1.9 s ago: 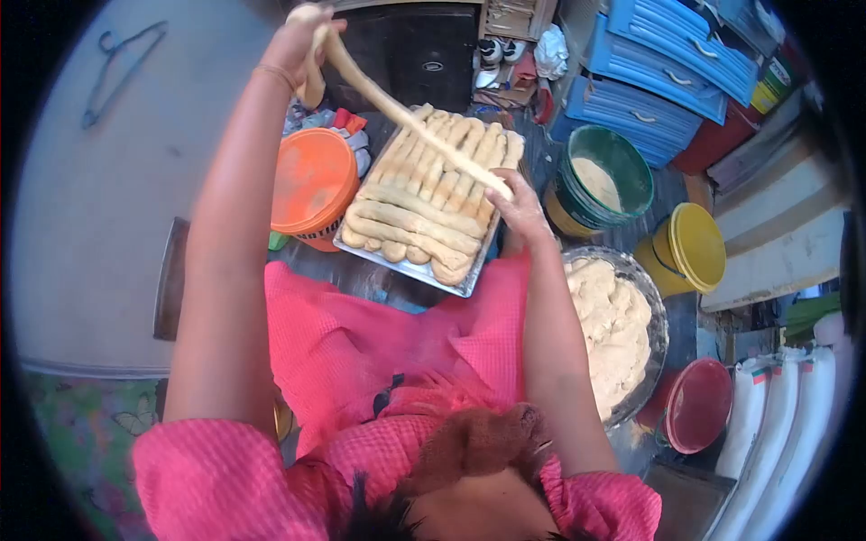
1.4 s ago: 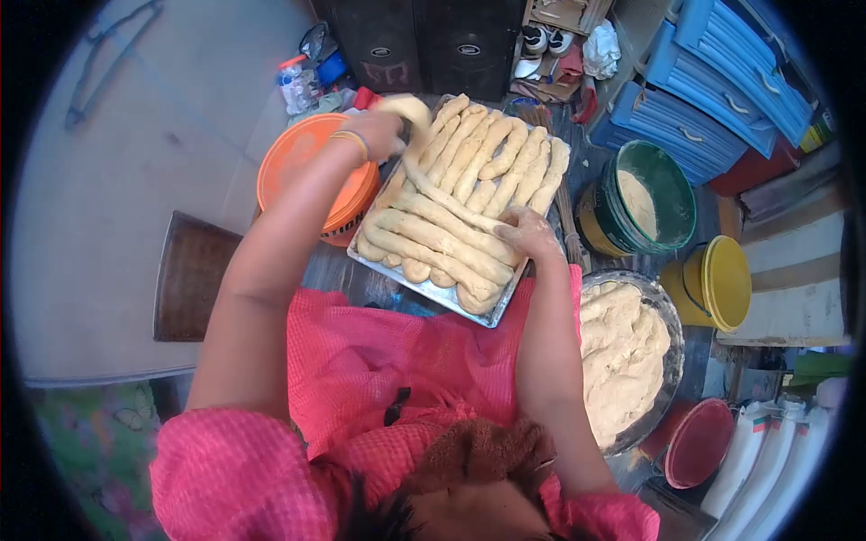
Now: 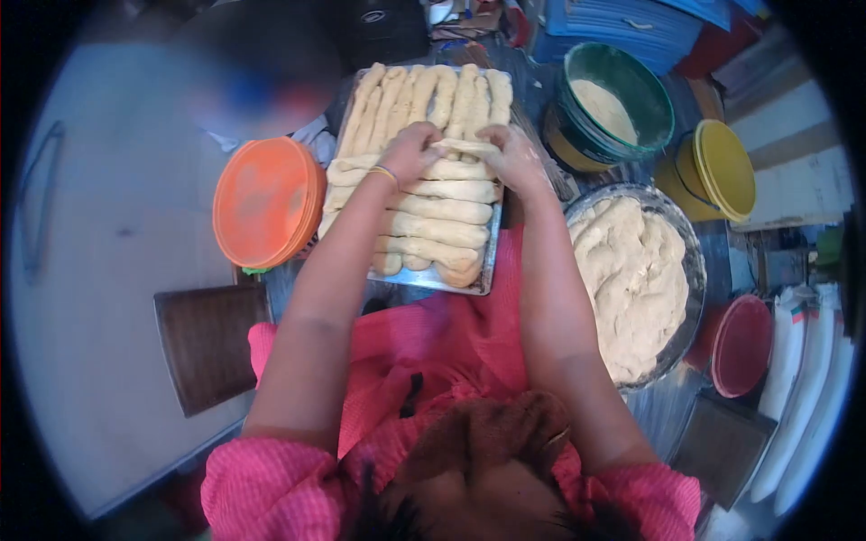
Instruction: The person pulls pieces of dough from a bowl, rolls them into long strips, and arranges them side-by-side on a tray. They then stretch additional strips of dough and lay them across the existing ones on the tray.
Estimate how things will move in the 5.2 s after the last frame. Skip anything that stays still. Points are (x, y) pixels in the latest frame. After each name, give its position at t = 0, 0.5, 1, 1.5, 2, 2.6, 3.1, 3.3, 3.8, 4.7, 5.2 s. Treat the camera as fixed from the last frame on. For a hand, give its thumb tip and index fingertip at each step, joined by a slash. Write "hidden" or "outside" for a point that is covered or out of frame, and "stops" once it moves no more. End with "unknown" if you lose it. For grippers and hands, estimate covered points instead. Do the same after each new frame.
long dough strip: (444, 168) (405, 169) stops
long dough strip: hidden hidden hidden (623, 218) (631, 220) (627, 223) (626, 232) (634, 239) (621, 230) (665, 262) (644, 213)
left hand: (444, 151)/(438, 140) (530, 149)/(535, 142) (617, 250)/(621, 233) (629, 239)/(626, 225) (631, 233)/(629, 221) (631, 232)/(627, 219) (627, 228)/(622, 216) (630, 231)/(625, 219) (637, 230)/(631, 221) (639, 273)/(644, 240) (640, 221)/(648, 206)
right hand: (484, 155)/(484, 133) (572, 157)/(577, 145) (595, 304)/(619, 286) (631, 200)/(640, 205) (632, 209)/(640, 209) (627, 213)/(625, 199) (622, 245)/(626, 235) (631, 252)/(638, 245) (621, 204)/(628, 218) (677, 272)/(684, 262) (615, 242)/(624, 226)

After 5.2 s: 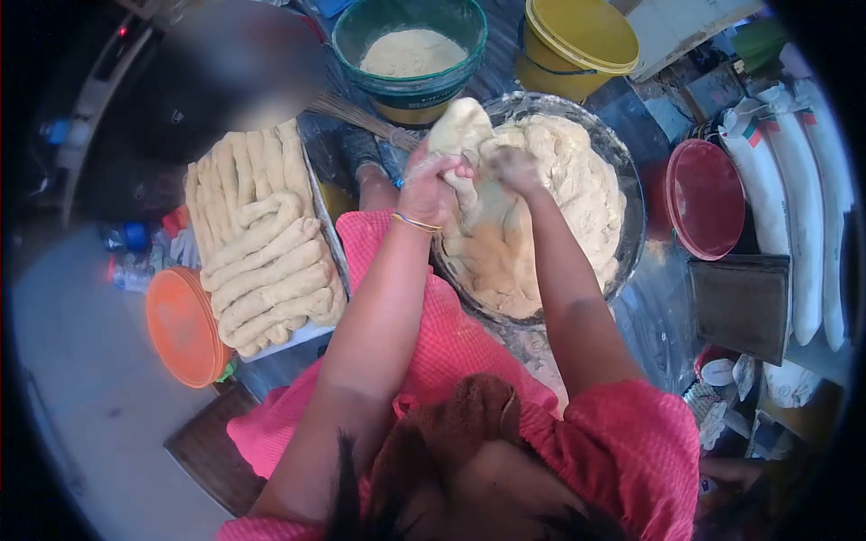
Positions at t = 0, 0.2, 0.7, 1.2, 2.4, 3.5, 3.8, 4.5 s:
long dough strip: (460, 146) (455, 149) (454, 228) (627, 218) (586, 230) (564, 231) (561, 232) (555, 228)
left hand: (457, 159)/(464, 132) (451, 155)/(460, 135) (428, 158)/(439, 144) (500, 193)/(498, 152) (496, 210)/(476, 202) (506, 181)/(500, 188) stops
right hand: (492, 174)/(496, 150) (503, 153)/(511, 136) (494, 316)/(494, 286) (666, 263)/(669, 223) (511, 194)/(528, 171) (539, 280)/(558, 261) (583, 273)/(581, 266) (586, 231)/(610, 230)

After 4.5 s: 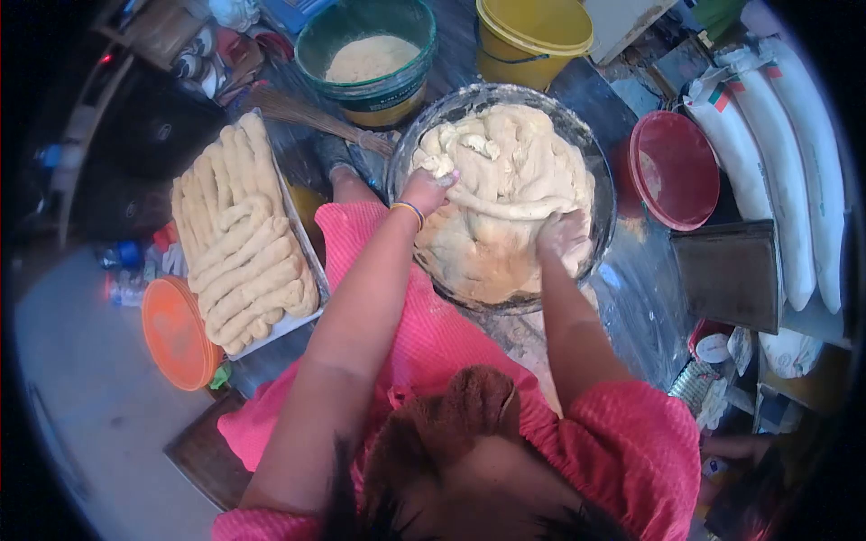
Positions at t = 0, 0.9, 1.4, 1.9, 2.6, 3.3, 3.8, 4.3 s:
long dough strip: (517, 210) (262, 129) (176, 231) (142, 293) (222, 192) (215, 194) (220, 207) (230, 200)
right hand: (552, 212)/(578, 209) (559, 225)/(563, 219) unknown

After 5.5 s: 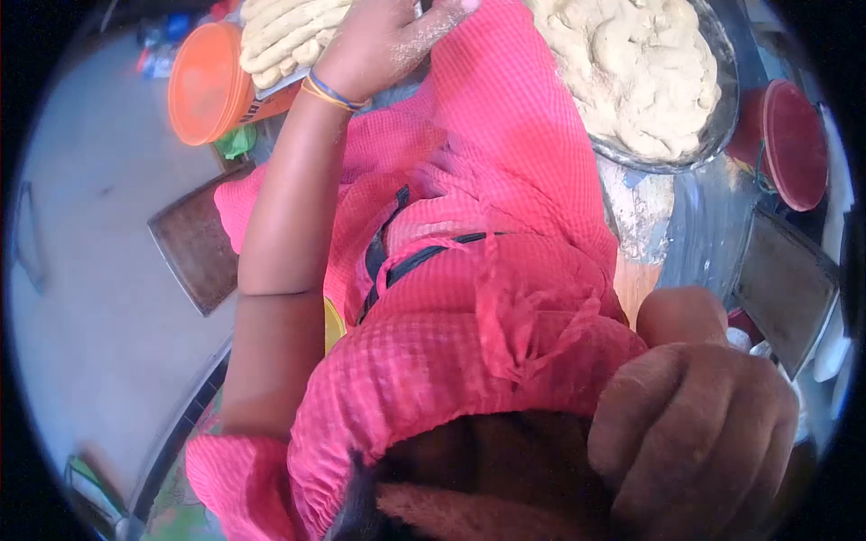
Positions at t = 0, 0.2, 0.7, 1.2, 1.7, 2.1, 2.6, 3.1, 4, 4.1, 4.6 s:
long dough strip: hidden hidden hidden outside (636, 1) (671, 3) outside (613, 12) (622, 26) (613, 23) (637, 44)
left hand: (473, 7)/outside (496, 17)/outside (535, 5)/outside outside (578, 1)/outside (579, 10)/(574, 4) (585, 9)/(579, 3) (584, 11)/(577, 4) (592, 12)/(585, 6) (592, 15)/(584, 7) (591, 16)/(578, 8)

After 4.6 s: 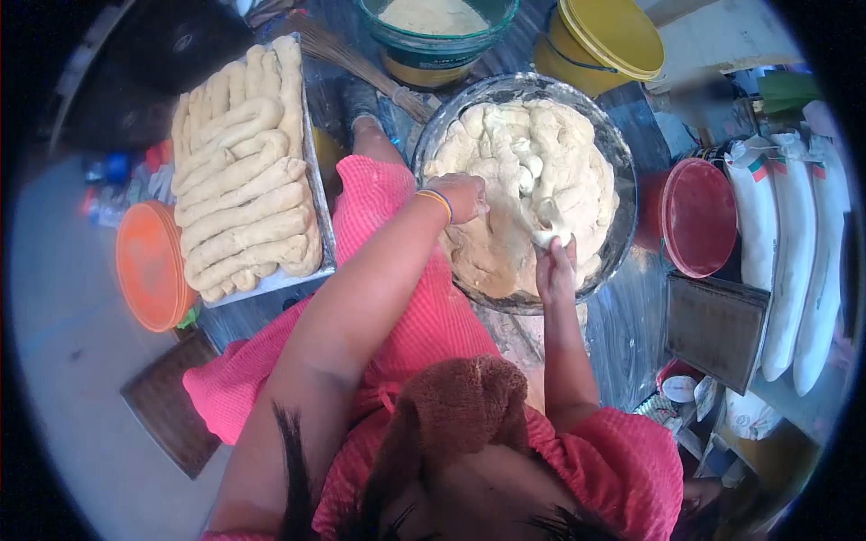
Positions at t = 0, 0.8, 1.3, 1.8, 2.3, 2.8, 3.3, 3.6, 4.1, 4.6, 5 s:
long dough strip: (530, 223) (519, 174) (537, 210) (523, 168) (507, 183) (478, 199) (596, 233) (632, 219) (503, 243) (485, 223) (508, 240)
left hand: (487, 210)/(476, 198) (534, 180)/(530, 179) (531, 172)/(547, 175) (526, 139)/(536, 123) (509, 133)/(514, 128) (467, 133)/(479, 138) (500, 162)/(508, 151) (510, 170)/(520, 160) (475, 210)/(456, 197) (470, 205)/(455, 187) (479, 212)/(463, 194)
right hand: (557, 238)/(563, 220) (513, 206)/(519, 178) (551, 263)/(559, 245) (522, 230)/(542, 209) (486, 254)/(501, 233) (519, 256)/(529, 236) (615, 259)/(624, 243) (673, 257)/(676, 244) (516, 274)/(543, 246) (480, 255)/(470, 228) (532, 274)/(537, 247)

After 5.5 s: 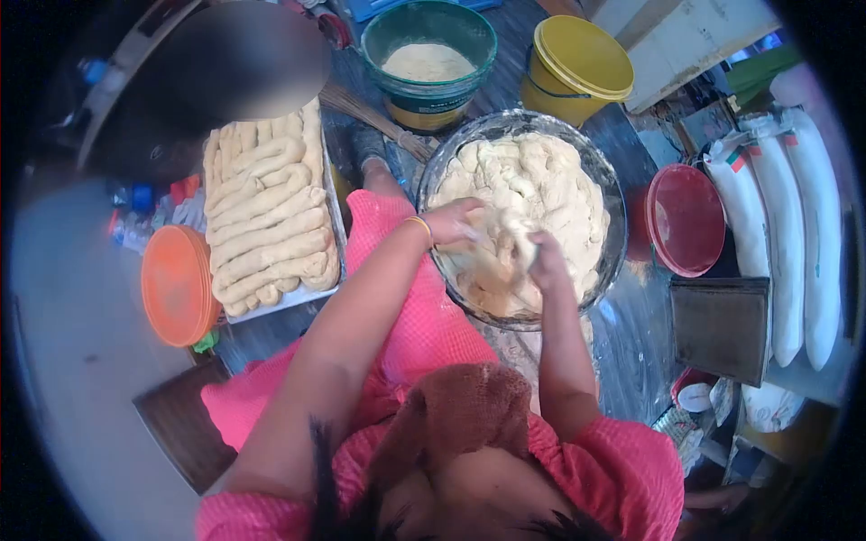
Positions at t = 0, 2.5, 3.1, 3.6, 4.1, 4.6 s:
long dough strip: (511, 238) hidden hidden (229, 120) (257, 100) (265, 111)

